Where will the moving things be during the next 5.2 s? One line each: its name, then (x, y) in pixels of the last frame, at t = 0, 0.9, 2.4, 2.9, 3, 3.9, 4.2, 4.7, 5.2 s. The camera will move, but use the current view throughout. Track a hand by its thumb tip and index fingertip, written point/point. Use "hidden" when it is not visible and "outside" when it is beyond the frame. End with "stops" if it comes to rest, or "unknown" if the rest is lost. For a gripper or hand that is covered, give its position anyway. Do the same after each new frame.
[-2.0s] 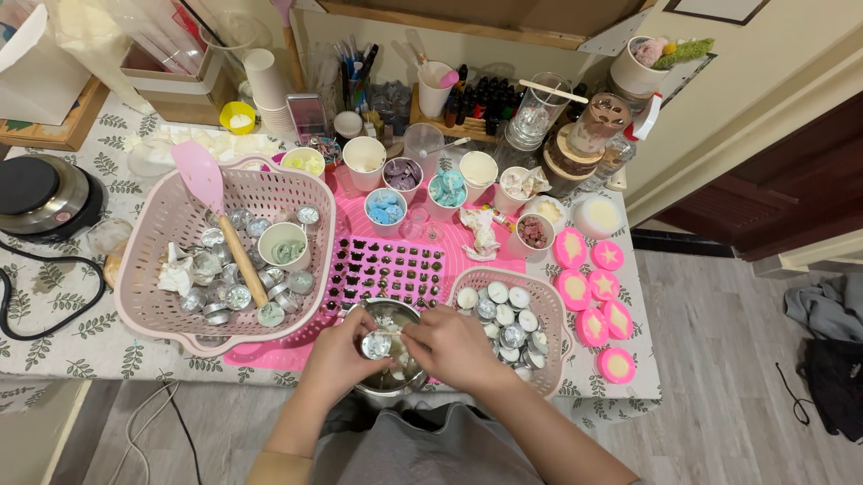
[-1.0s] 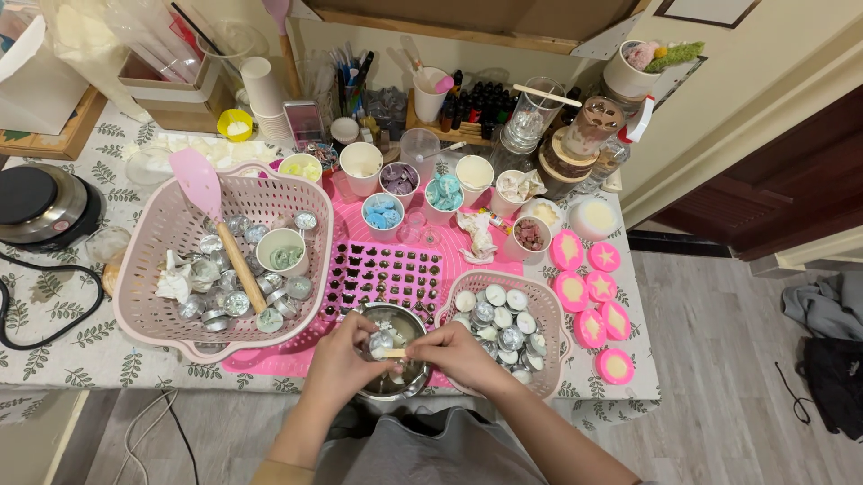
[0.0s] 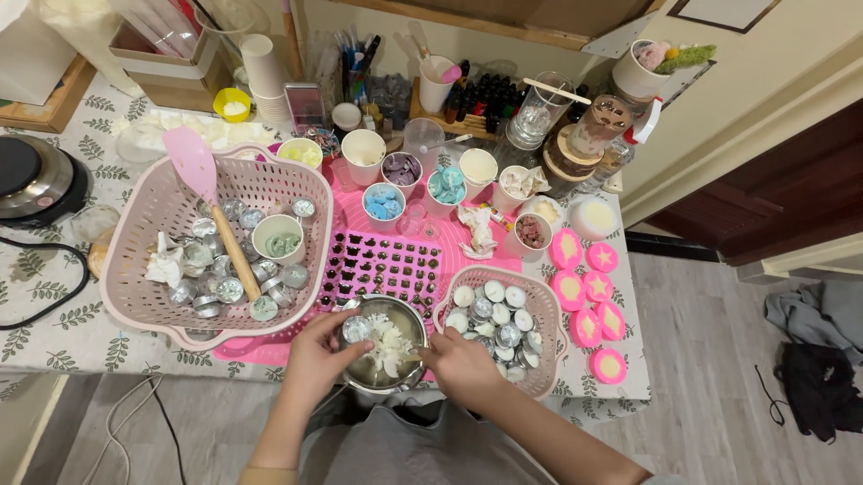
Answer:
wooden craft stick: (409, 350) (448, 348) (548, 345) (501, 301) (478, 297) (398, 316) (401, 337) (398, 338) (402, 351)
empty aluminium tealight cup: (356, 330) (400, 321) hidden hidden hidden hidden hidden hidden hidden
white tealight in aluminium cup: hidden hidden hidden (465, 284) (444, 290) (379, 333) (364, 335) (367, 340) (377, 342)
left hand: (370, 349)/(359, 312) (412, 337)/(400, 307) (502, 308)/(485, 290) (470, 302)/(460, 274) (450, 308)/(441, 280) (389, 354)/(378, 319) (374, 355)/(360, 323) (376, 362)/(366, 327) (387, 363)/(386, 330)
right hand: (436, 367)/(422, 352) (462, 353)/(467, 366) (563, 356)/(556, 376) (517, 315)/(500, 319) (496, 311)/(478, 316) (420, 324)/(411, 335) (424, 342)/(424, 335) (416, 341)/(419, 342) (408, 352)/(416, 351)

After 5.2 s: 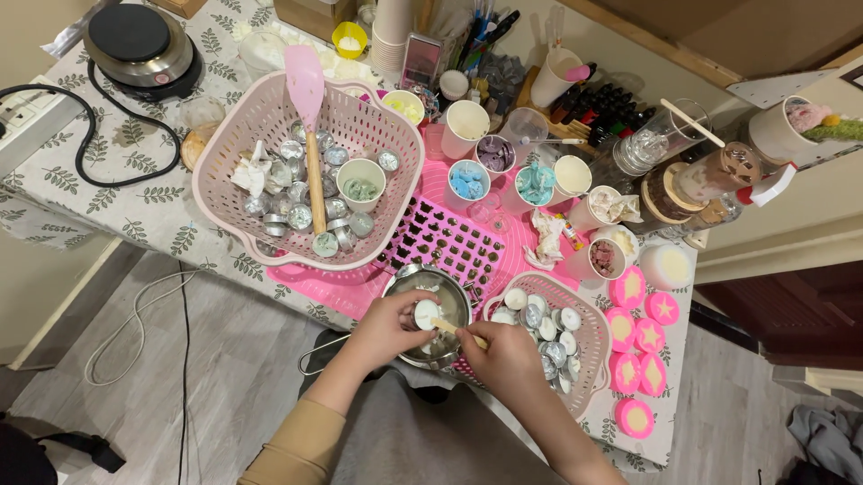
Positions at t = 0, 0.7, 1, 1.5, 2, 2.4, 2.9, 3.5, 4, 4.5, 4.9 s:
left hand: (432, 337)/(439, 304) (417, 308)/(431, 299) (418, 311)/(432, 302) (416, 314)/(431, 305) (414, 313)/(430, 304) (412, 308)/(431, 302) (412, 309)/(429, 300) (418, 303)/(433, 304) (423, 304)/(437, 309) (429, 292)/(441, 308) (435, 291)/(446, 303)
right hand: (459, 334)/(464, 335) (458, 338)/(446, 346) (454, 341)/(440, 350) (450, 342)/(440, 349) (448, 341)/(441, 341) stops

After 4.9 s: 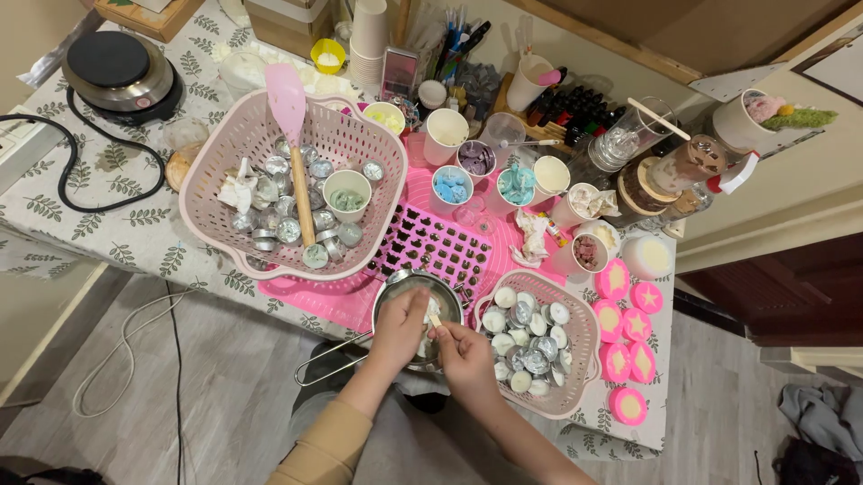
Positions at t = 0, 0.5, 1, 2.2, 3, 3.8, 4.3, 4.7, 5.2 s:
white tealight in aluminium cup: (431, 311) (432, 316) (427, 312) (417, 308) (414, 307) (425, 309) (428, 310) (425, 322) (431, 318)
left hand: (423, 292)/(435, 303) (429, 291)/(433, 320) (414, 293)/(443, 308) (408, 300)/(428, 288) (410, 311)/(413, 295) (417, 313)/(429, 294) (421, 307)/(432, 301) (417, 306)/(431, 310) (431, 341)/(434, 306)
right hand: (439, 331)/(428, 340) (441, 338)/(433, 341) (443, 327)/(432, 336) (449, 329)/(448, 326) (447, 339)/(438, 343) (436, 335)/(425, 343) (436, 336)/(427, 348) (433, 338)/(422, 342) (448, 333)/(437, 339)

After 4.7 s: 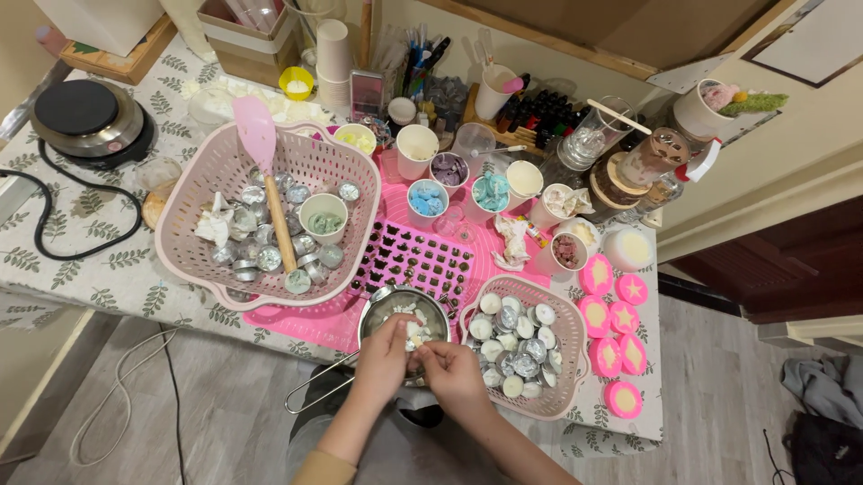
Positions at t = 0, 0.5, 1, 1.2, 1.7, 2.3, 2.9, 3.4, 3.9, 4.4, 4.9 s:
wooden craft stick: (417, 342) (429, 337) (434, 324) (425, 331) (443, 335) (571, 354) (579, 362) (590, 361) (518, 321) (542, 350) (611, 396)
white tealight in aluminium cup: (413, 334) (417, 330) (397, 325) (398, 320) (399, 319) hidden hidden hidden hidden hidden hidden
white tealight in aluminium cup: hidden hidden hidden hidden hidden hidden hidden hidden (509, 325) (533, 359) (598, 406)
left hand: (403, 319)/(417, 322) (419, 353)/(420, 318) (399, 344)/(399, 305) (396, 340)/(397, 303) (414, 342)/(399, 303) (531, 353)/(538, 320) (564, 333)/(543, 304) (554, 327)/(542, 308) (510, 349)/(508, 310) (538, 378)/(536, 321) (562, 385)/(570, 351)
right hand: (422, 350)/(411, 355) (436, 343)/(426, 350) (449, 337)/(438, 343) (437, 340)/(435, 337) (453, 344)/(451, 341) (579, 372)/(566, 368) (588, 381)/(575, 376) (598, 380)/(583, 375) (529, 340)/(514, 330) (550, 368)/(534, 365) (619, 417)/(599, 411)

